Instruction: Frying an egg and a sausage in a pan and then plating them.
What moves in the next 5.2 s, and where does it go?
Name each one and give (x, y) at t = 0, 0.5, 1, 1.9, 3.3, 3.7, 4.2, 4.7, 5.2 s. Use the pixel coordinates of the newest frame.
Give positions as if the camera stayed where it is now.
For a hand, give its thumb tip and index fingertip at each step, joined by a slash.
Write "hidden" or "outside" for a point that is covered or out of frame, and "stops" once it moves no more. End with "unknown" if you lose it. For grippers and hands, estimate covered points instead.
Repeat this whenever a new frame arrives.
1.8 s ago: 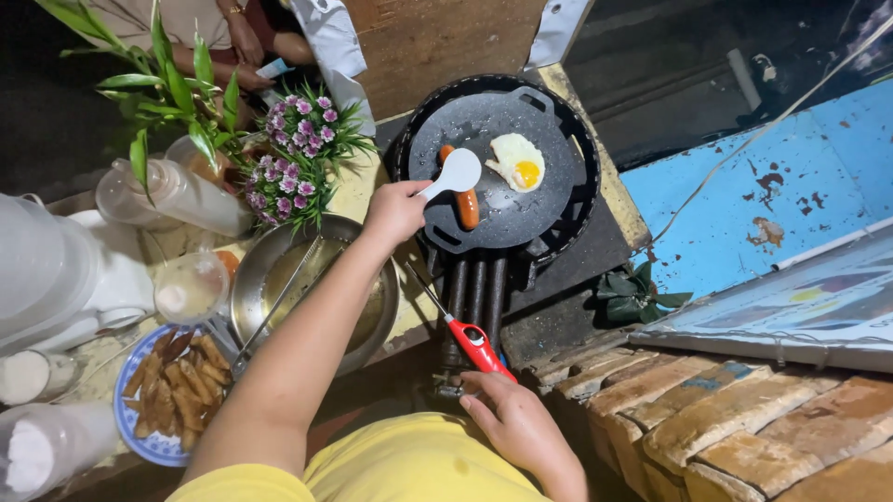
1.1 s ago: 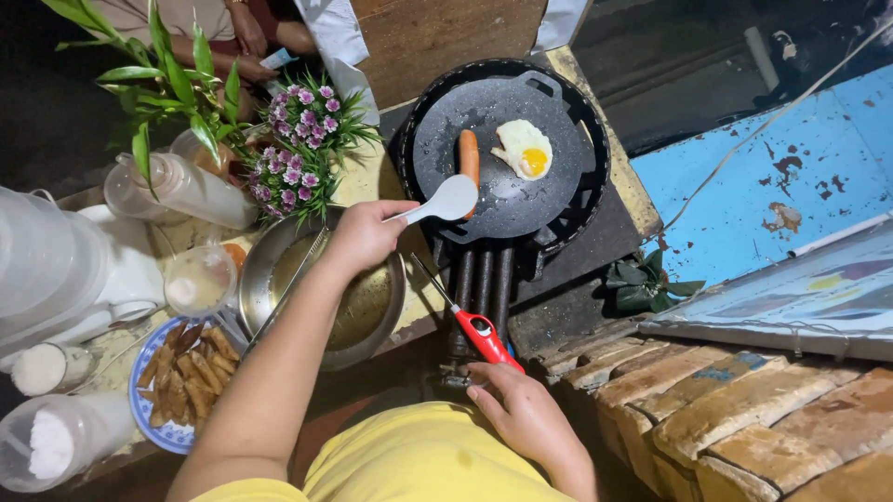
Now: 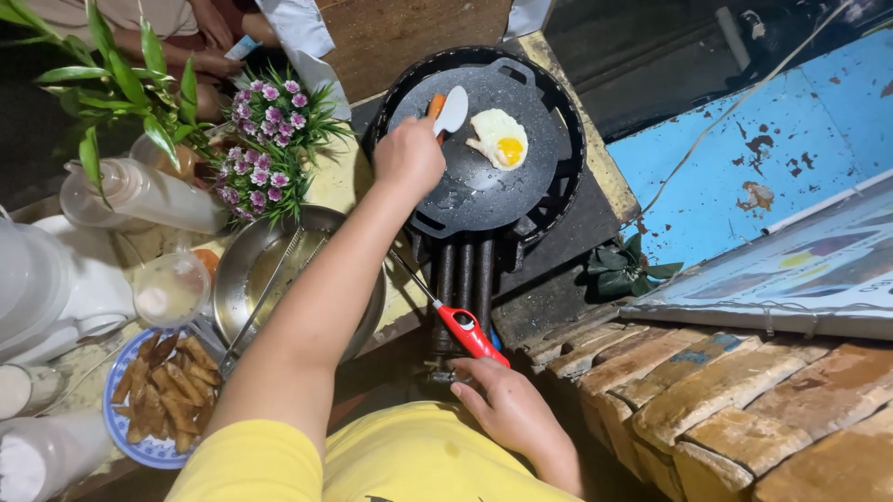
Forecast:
white plastic rice paddle: (451, 113) (467, 115) (473, 145) (490, 149) (462, 192) (427, 201) (395, 170) (376, 165) (400, 120)
sausage: (437, 107) (434, 114) (434, 114) (434, 114) (434, 114) (434, 114) (416, 127) (439, 131) (439, 131)
fried egg: (500, 139) (503, 153) (496, 169) (478, 162) (489, 163) stops
left hand: (429, 144)/(430, 134) (423, 135)/(442, 130) (440, 145)/(446, 149) (456, 173)/(465, 157) (428, 206)/(439, 199) (390, 216)/(401, 209) (363, 197)/(368, 186) (343, 188)/(351, 179) (369, 146)/(376, 135)

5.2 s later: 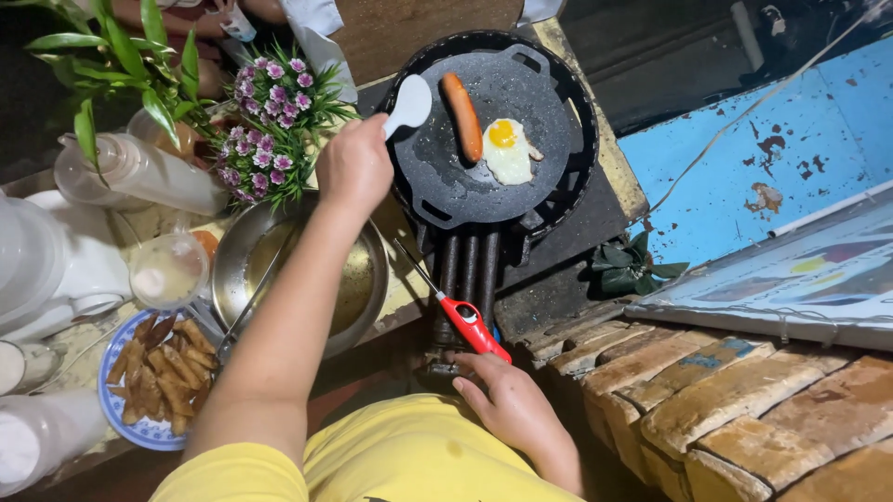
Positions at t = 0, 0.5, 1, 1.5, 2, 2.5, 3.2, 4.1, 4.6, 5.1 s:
white plastic rice paddle: (410, 105) (428, 143) (463, 147) (516, 112) (449, 80) (424, 140) (493, 131) (525, 73) (413, 87) (447, 183)
left hand: (377, 131)/(384, 119) (380, 152)/(391, 146) (405, 152)/(418, 151) (448, 122)/(470, 110) (391, 100)/(401, 92) (374, 147)/(386, 143) (431, 139)/(451, 138) (461, 85)/(480, 71) (362, 108)/(377, 97) (392, 195)/(407, 195)

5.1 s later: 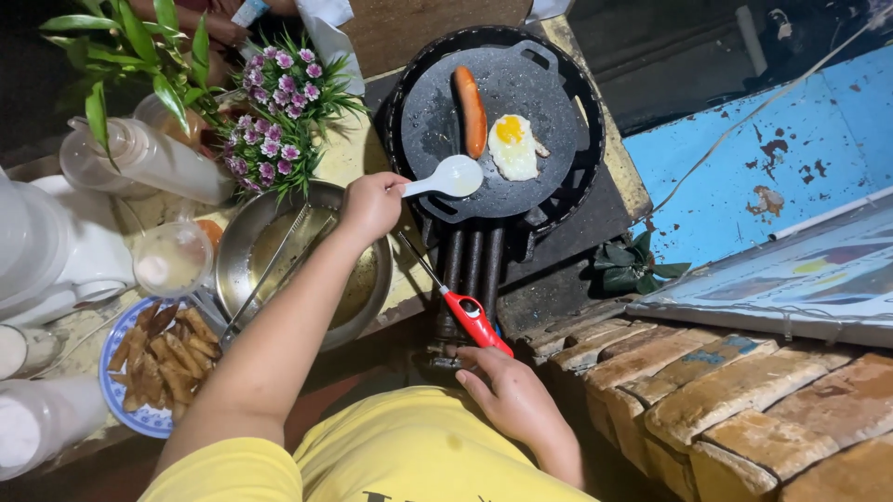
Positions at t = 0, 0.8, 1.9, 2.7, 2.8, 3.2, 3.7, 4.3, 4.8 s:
white plastic rice paddle: (452, 177) (499, 84) (439, 95) (455, 115) (440, 119) (427, 126) (425, 125) stops
sausage: (473, 112) (473, 112) (473, 112) (471, 123) (464, 119) (455, 125) stops
left hand: (397, 188)/(412, 189) (448, 99)/(460, 86) (391, 120)/(400, 112) (404, 127)/(422, 127) (388, 132)/(404, 129) (376, 145)/(389, 141) (372, 147)/(384, 142) stops

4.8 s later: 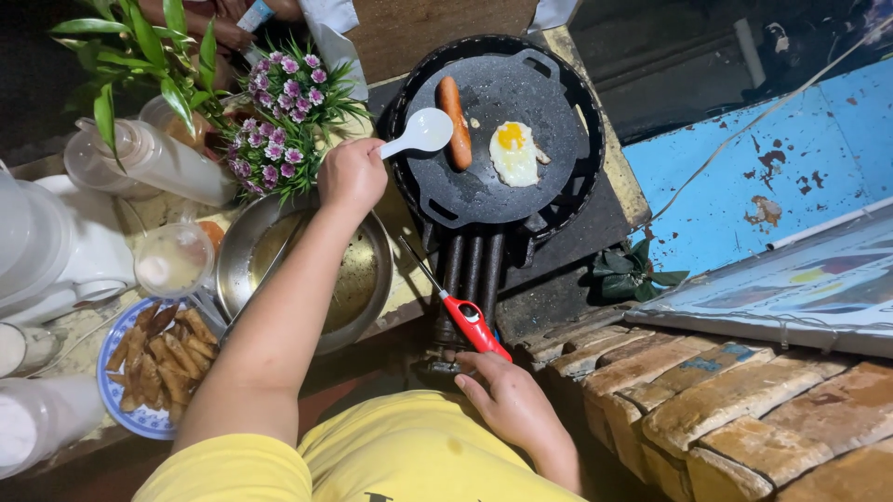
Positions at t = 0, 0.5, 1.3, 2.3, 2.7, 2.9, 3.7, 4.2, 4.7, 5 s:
white plastic rice paddle: (423, 132) (422, 122) (498, 220) (461, 317) (493, 310) (514, 270) (564, 184) (526, 180) (528, 142) (532, 126)
fried egg: (515, 153) (515, 153) (515, 153) (515, 153) (515, 153) (515, 153) (515, 153) (515, 153) (496, 112) (493, 100)
white square divided plate: hidden hidden hidden outside outside outside outside outside (84, 313) (102, 306)
left hand: (372, 153)/(382, 148) (372, 145)/(382, 139) (443, 273)/(452, 263) (110, 375)/(110, 371) outside outside outside (8, 429)/(4, 409) (125, 394)/(136, 370) (138, 394)/(145, 369)
right hand: (460, 379)/(454, 359) (460, 378)/(455, 357) (484, 348)/(476, 326) (425, 372)/(419, 360) (481, 374)/(478, 370) (509, 344)/(513, 322) (587, 218)/(583, 199) (563, 206)/(548, 193) (554, 171)/(544, 157) (557, 152)/(547, 139)

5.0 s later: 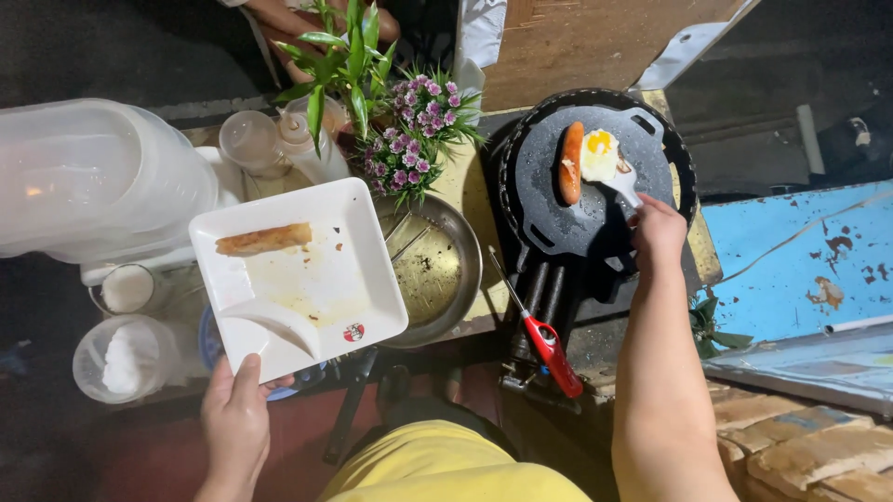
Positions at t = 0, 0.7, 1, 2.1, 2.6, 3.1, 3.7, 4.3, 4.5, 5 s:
white plastic rice paddle: (622, 181) (632, 156) (622, 158) (650, 173) (521, 245) (503, 173) (612, 180) (588, 170) (593, 176) (624, 182)
sausage: (571, 162) (571, 162) (571, 162) (571, 162) (571, 162) (571, 162) (571, 162) (551, 161) (553, 161) (550, 168)
fried egg: (600, 155) (597, 145) (589, 146) (620, 144) (473, 243) (381, 257) (3, 201) (12, 187) (24, 184) (20, 196)
white square divided plate: (297, 279) (312, 280) (316, 278) (463, 222) (477, 241) (379, 263) outside outside outside outside
left hand: (251, 359)/(256, 337) (264, 368)/(271, 351) (269, 367)/(280, 353) (403, 265)/(413, 267) (415, 266)/(424, 273) (339, 292)/(352, 296) (28, 274)/(15, 265) (35, 266)/(28, 235) (48, 261)/(37, 233) outside/(3, 292)
right hand: (643, 209)/(633, 196) (661, 185)/(653, 170) (647, 174)/(637, 165) (669, 203)/(665, 188) (560, 260)/(551, 241) (561, 239)/(556, 207) (625, 218)/(630, 212) (609, 199)/(602, 195) (615, 208)/(611, 203) (638, 230)/(638, 217)

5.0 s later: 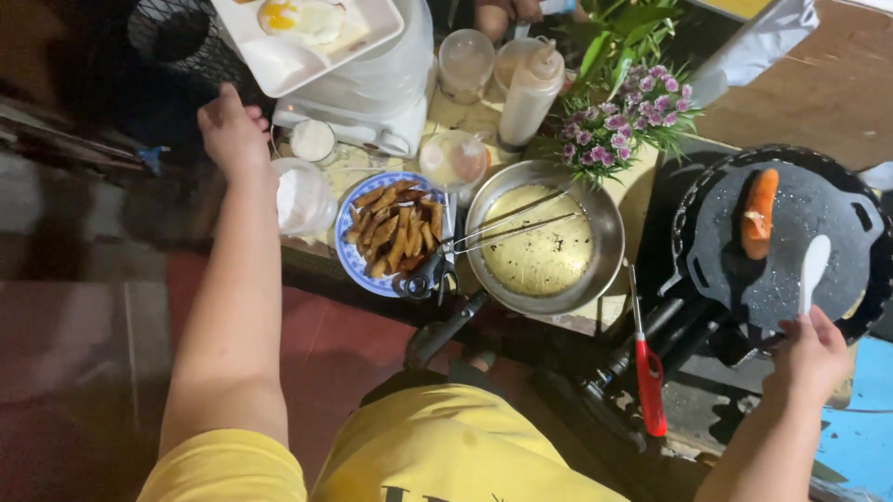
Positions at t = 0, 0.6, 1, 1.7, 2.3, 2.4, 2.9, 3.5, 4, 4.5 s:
white plastic rice paddle: (813, 266) (767, 286) (653, 286) (623, 322) (607, 314) (608, 316) (614, 326) (609, 297) (710, 263) (809, 389)
clear plastic measuring cup: (452, 160) (452, 160) (452, 160) (444, 167) (429, 155) stops
small plastic bag of white seasoning: hidden hidden hidden hidden hidden (449, 173) (462, 188) (467, 165) (615, 281) (694, 394)
left hand: (223, 88)/(235, 100) (324, 205)/(325, 202) (425, 187)/(412, 181) (420, 180)/(421, 179) (435, 183)/(436, 173) (453, 196)/(464, 186) (451, 176)/(461, 177) (454, 135)/(457, 135) (605, 264)/(607, 251) (686, 406)/(684, 390)
right hand: (802, 320)/(807, 307) (751, 343)/(757, 335) (648, 347)/(649, 344) (623, 381)/(618, 376) (609, 369)/(608, 364) (610, 373)/(607, 368) (613, 378)/(607, 385) (579, 328)/(572, 337) (601, 296)/(626, 286) (671, 399)/(701, 399)

